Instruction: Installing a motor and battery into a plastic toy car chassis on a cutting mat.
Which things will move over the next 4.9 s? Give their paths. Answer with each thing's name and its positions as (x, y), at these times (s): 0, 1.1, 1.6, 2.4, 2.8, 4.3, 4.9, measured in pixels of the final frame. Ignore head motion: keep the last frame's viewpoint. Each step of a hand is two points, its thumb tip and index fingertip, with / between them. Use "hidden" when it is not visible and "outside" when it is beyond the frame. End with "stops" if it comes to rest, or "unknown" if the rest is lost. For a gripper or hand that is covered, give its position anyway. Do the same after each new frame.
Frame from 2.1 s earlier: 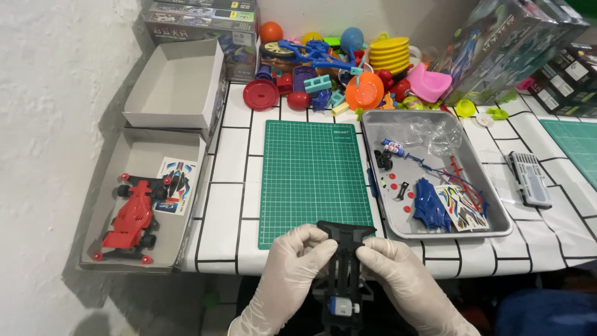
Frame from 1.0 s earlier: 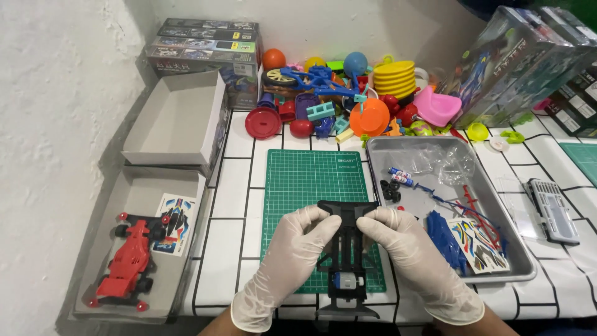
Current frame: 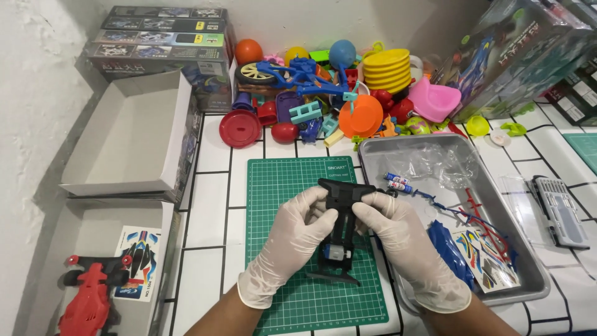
black toy car chassis: (340, 229) (321, 207) (328, 212) (335, 217) stops
blue and white AA battery: (399, 186) (399, 186) (399, 186) (392, 233) (380, 236) (344, 213) (386, 211)
left hand: (337, 212)/(342, 207) (309, 192)/(329, 190) (314, 193)/(343, 200) (320, 205)/(346, 192) (321, 206)/(346, 192) (318, 207)/(341, 189) (323, 206)/(348, 188)
right hand: (354, 206)/(350, 216) (410, 195)/(409, 182) (404, 193)/(408, 187) (397, 246)/(385, 231) (383, 242)/(385, 214) (343, 220)/(351, 193) (360, 205)/(361, 180)

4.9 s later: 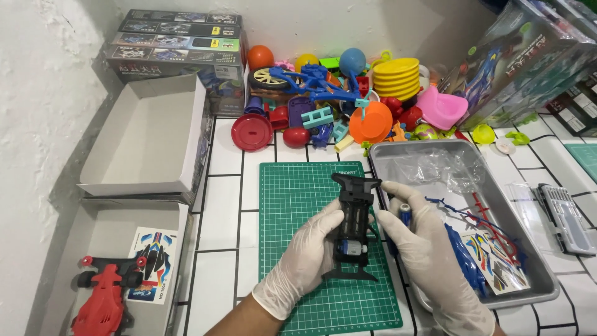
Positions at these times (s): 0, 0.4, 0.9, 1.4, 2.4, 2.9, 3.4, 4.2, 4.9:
black toy car chassis: (354, 225) (357, 231) (357, 230) (355, 228) (349, 225) (346, 226) (345, 224) (341, 215) (342, 213)
blue and white AA battery: (405, 216) hidden hidden hidden (361, 229) (351, 212) (348, 218) (341, 209) (340, 205)
left hand: (343, 210)/(366, 192) (349, 216)/(368, 195) (349, 215)/(368, 190) (344, 212)/(365, 191) (341, 210)/(362, 189) (342, 210)/(363, 188) (338, 206)/(362, 185) (331, 201)/(352, 179) (336, 208)/(334, 189)
right hand: (380, 210)/(379, 185) (366, 205)/(362, 210) (365, 206)/(370, 211) (370, 204)/(367, 211) (362, 230)/(356, 211) (355, 220)/(354, 215) (353, 240)/(348, 214) (343, 227)/(358, 198) (341, 223)/(351, 202)

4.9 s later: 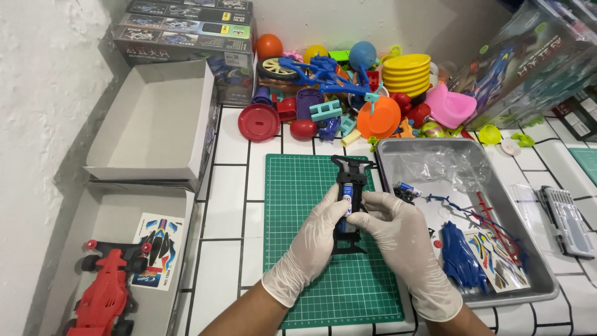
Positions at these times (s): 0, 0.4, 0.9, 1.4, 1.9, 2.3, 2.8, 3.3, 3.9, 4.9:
blue and white AA battery: (347, 199) (345, 196) (347, 195) (352, 198) (356, 198) (356, 197) (355, 196) (349, 199) (370, 199) (351, 205)
left hand: (344, 200)/(340, 182) (349, 198)/(368, 183) (342, 205)/(342, 183) (346, 213)/(363, 200) (356, 206)/(363, 179) (354, 207)/(356, 180) (355, 207)/(359, 178) (341, 222)/(346, 195) (341, 195)/(354, 173) (339, 204)/(339, 185)
right hand: (348, 216)/(358, 196) (347, 215)/(355, 195) (347, 212)/(354, 196) (351, 215)/(358, 206) (357, 208)/(353, 204) (355, 199)/(350, 206) (353, 197)/(351, 206) (368, 222)/(369, 211) (367, 204)/(375, 211) (350, 207)/(350, 188)

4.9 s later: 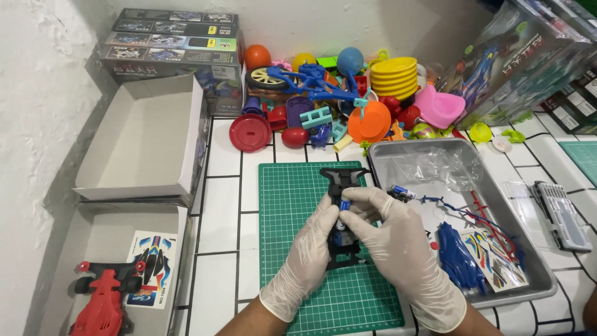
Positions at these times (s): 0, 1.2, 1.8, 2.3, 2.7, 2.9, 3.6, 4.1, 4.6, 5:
black toy car chassis: (342, 217) (343, 218) (345, 220) (342, 217) (342, 216) (342, 213) (344, 213) (345, 212) (354, 220) (356, 224)
blue and white AA battery: (343, 212) (356, 214) (348, 208) (342, 210) (339, 207) (338, 205) (340, 205) (339, 203) (348, 211) (350, 216)
left hand: (332, 211)/(331, 192) (336, 205)/(352, 188) (341, 207)/(355, 189) (336, 204)/(332, 189) (335, 209)/(329, 194) (332, 219)/(335, 197) (340, 206)/(349, 184) (343, 205)/(361, 193) (352, 216)/(367, 189) (357, 221)/(370, 199)
right hand: (342, 215)/(341, 195) (358, 217)/(360, 192) (349, 218)/(351, 206) (352, 231)/(340, 201) (346, 224)/(343, 205) (344, 219)/(341, 203) (343, 217)/(341, 205) (382, 217)/(381, 199) (353, 206)/(342, 189) (351, 210)/(345, 194)

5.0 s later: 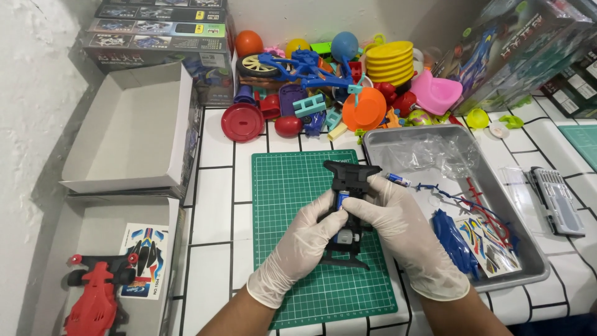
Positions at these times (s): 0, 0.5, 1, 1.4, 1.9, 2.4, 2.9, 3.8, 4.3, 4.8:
black toy car chassis: (348, 213) (343, 209) (335, 204) (340, 203) (347, 206) (349, 209) (349, 209) (347, 212) (359, 222) (360, 228)
blue and white AA battery: (341, 204) (338, 201) (330, 196) (334, 195) (342, 200) (344, 202) (343, 202) (342, 206) (354, 217) (355, 221)
blue and white AA battery: (397, 179) (397, 179) (397, 179) (397, 179) (397, 178) (423, 189) (364, 202) (352, 209) (366, 218) (365, 222)
left hand: (348, 210)/(362, 187) (347, 200)/(359, 180) (335, 193)/(345, 174) (341, 192)/(349, 176) (346, 198)/(360, 183) (349, 202)/(361, 181) (351, 204)/(355, 177) (349, 207)/(355, 184) (366, 221)/(368, 191) (370, 229)/(367, 193)
right hand: (342, 199)/(337, 182) (406, 190)/(396, 174) (448, 227)/(440, 203) (451, 194)/(447, 187) (407, 181)/(404, 174) (431, 183)/(420, 159) (367, 199)/(371, 183) (355, 213)/(355, 196) (364, 218)/(357, 196) (366, 213)/(363, 204)

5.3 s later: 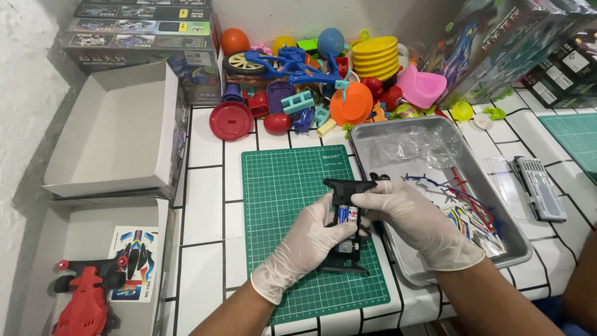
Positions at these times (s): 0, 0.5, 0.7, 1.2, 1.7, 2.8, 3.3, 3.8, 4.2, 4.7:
black toy car chassis: (347, 225) (347, 224) (347, 225) (348, 225) (348, 224) (349, 223) (347, 221) (345, 219) (341, 217) (333, 209)
blue and white AA battery: (342, 218) (342, 218) (343, 218) (343, 219) (344, 218) (345, 215) (342, 213) (339, 212) (337, 209) (327, 202)
blue and white AA battery: (353, 218) (352, 218) (354, 218) (353, 219) (353, 218) (356, 216) (353, 214) (350, 213) (347, 210) (339, 202)
left hand: (360, 225)/(360, 196) (370, 224)/(364, 199) (372, 225)/(368, 202) (371, 228)/(368, 207) (370, 228)/(368, 204) (362, 222)/(367, 204) (370, 221)/(370, 199) (367, 219)/(366, 193) (363, 217)/(363, 191) (344, 204)/(346, 190)
right hand: (351, 200)/(356, 208) (346, 205)/(350, 211) (350, 202)/(355, 209) (348, 201)/(354, 210) (346, 202)/(351, 211) (352, 198)/(356, 210) (343, 197)/(348, 204) (340, 192)/(347, 200) (350, 185)/(345, 193) (429, 215)/(428, 216)

